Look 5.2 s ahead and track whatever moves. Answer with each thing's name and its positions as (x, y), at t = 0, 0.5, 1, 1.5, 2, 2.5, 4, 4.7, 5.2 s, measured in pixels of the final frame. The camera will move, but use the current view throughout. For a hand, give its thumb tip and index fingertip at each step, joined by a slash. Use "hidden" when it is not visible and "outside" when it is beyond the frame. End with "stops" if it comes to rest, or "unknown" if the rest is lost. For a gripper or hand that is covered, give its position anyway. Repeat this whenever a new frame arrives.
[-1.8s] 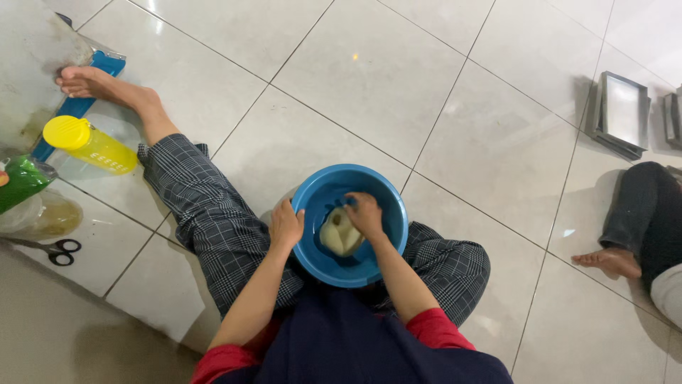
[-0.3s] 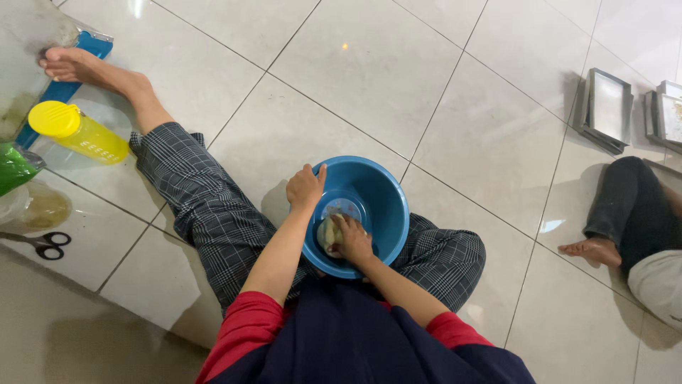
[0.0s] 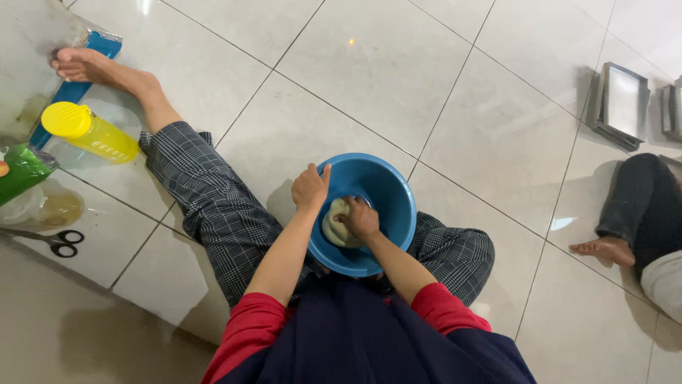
pale yellow dough ball: (340, 224) (345, 216) (346, 241) (365, 192) (355, 212) (350, 216) (344, 232) (346, 232) (355, 243)
left hand: (329, 165)/(318, 180) (328, 173)/(316, 178) (319, 175)/(319, 172) (315, 176)/(317, 167) (314, 182)/(315, 167) (316, 183)/(317, 170) (319, 182)/(321, 174) (319, 187)/(310, 176) (334, 173)/(329, 158)
right hand: (337, 218)/(342, 199) (342, 192)/(354, 188) (342, 234)/(353, 231) (368, 198)/(372, 195) (349, 246)/(347, 236) (343, 184)/(351, 189) (322, 215)/(333, 211) (320, 210)/(331, 212) (330, 235)/(340, 231)

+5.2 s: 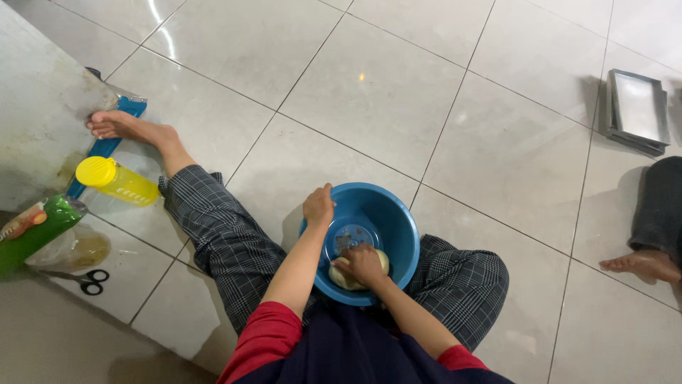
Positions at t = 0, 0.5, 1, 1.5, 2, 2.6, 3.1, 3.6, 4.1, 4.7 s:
pale yellow dough ball: (357, 270) (355, 232) (361, 240) (359, 248) (357, 265) (347, 254) (346, 251) (355, 265) (354, 266) (351, 243)
left hand: (335, 203)/(330, 189) (327, 201)/(326, 191) (324, 206)/(318, 199) (324, 207)/(311, 205) (344, 183)/(331, 198) (343, 185)/(330, 196) (336, 200)/(326, 194) (339, 201)/(328, 195) (338, 198)/(328, 193) (336, 195)/(326, 194)
right hand: (332, 264)/(343, 258) (362, 221)/(363, 226) (371, 228)/(372, 224) (347, 207)/(355, 222) (346, 263)/(343, 246) (330, 229)/(335, 231) (333, 217)/(337, 221) (337, 243)/(351, 247) (346, 287)/(349, 253) (334, 223)/(338, 217)

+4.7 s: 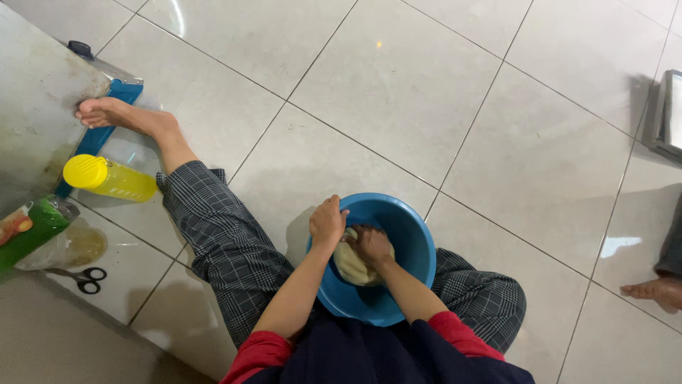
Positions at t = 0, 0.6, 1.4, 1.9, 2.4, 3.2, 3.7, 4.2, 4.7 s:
pale yellow dough ball: (360, 260) (362, 278) (364, 268) (363, 263) (369, 280) (376, 256) (366, 263) (362, 271) (365, 282)
right hand: (344, 238)/(348, 229) (353, 265)/(358, 259) (338, 247)/(344, 242) (342, 229)/(348, 228) (349, 290)/(355, 261) (381, 265)/(392, 249) (373, 264)/(381, 258) (360, 232)/(364, 244) (336, 293)/(347, 272)

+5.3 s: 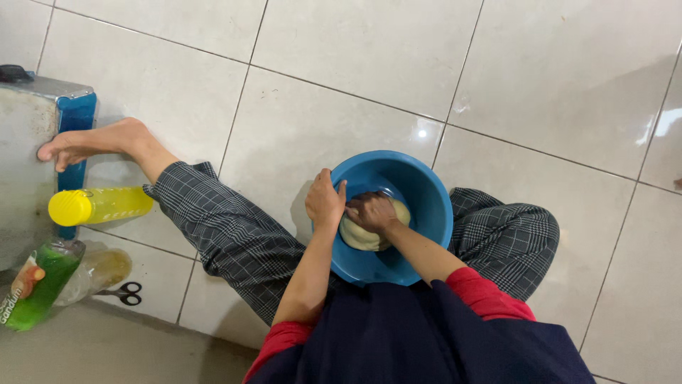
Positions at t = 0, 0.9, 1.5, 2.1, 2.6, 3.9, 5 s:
pale yellow dough ball: (371, 226) (375, 229) (378, 233) (367, 216) (373, 206) (373, 229) (379, 228)
left hand: (344, 183)/(329, 178) (345, 185)/(331, 178) (348, 182)/(336, 175) (343, 183)/(330, 177) (345, 184)/(333, 178) (347, 181)/(334, 175) (362, 173)/(344, 170)
right hand: (343, 212)/(350, 209) (350, 208)/(354, 205) (364, 209)/(367, 212) (390, 185)/(392, 200) (393, 195)/(393, 189) (368, 230)/(370, 217) (344, 214)/(354, 208)

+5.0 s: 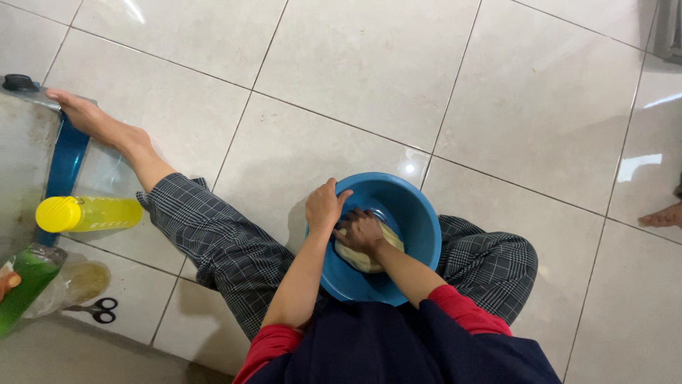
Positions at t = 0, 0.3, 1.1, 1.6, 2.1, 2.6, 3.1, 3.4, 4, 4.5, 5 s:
pale yellow dough ball: (367, 249) (366, 244) (376, 265) (365, 245) (382, 256) (384, 246) (379, 243) (386, 259) (369, 242) (363, 254) (365, 260)
left hand: (353, 193)/(335, 190) (346, 197)/(333, 186) (344, 200)/(333, 185) stops
right hand: (333, 234)/(343, 228) (335, 221)/(342, 220) (351, 251)/(357, 250) (375, 228)/(380, 239) (382, 241)/(389, 232) (348, 248)/(356, 235) (350, 222)/(353, 221) (361, 249)/(365, 248) (371, 235)/(374, 238) (358, 214)/(359, 216) (348, 280)/(352, 242)

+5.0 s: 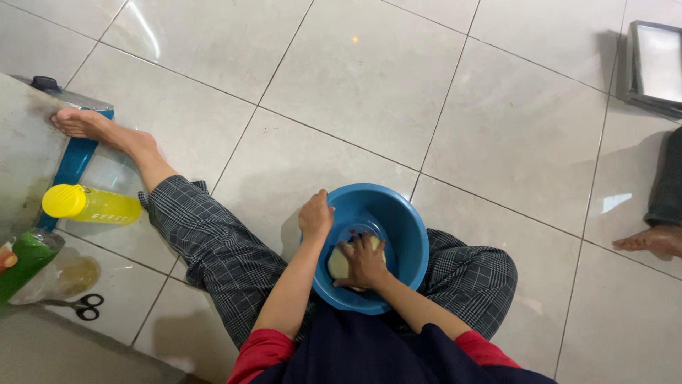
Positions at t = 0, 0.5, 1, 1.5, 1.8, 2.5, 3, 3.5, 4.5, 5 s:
pale yellow dough ball: (352, 263) (350, 256) (349, 250) (360, 270) (365, 226) (352, 249) (351, 276) (360, 269) (362, 279) (359, 236)
right hand: (334, 283)/(340, 246) (327, 256)/(337, 235) (330, 234)/(337, 229) (357, 261)/(367, 252) (358, 249)/(371, 233) (340, 213)/(350, 219) (341, 269)/(352, 259) (327, 278)/(337, 255) (335, 270)/(344, 259) (345, 257)/(353, 246)

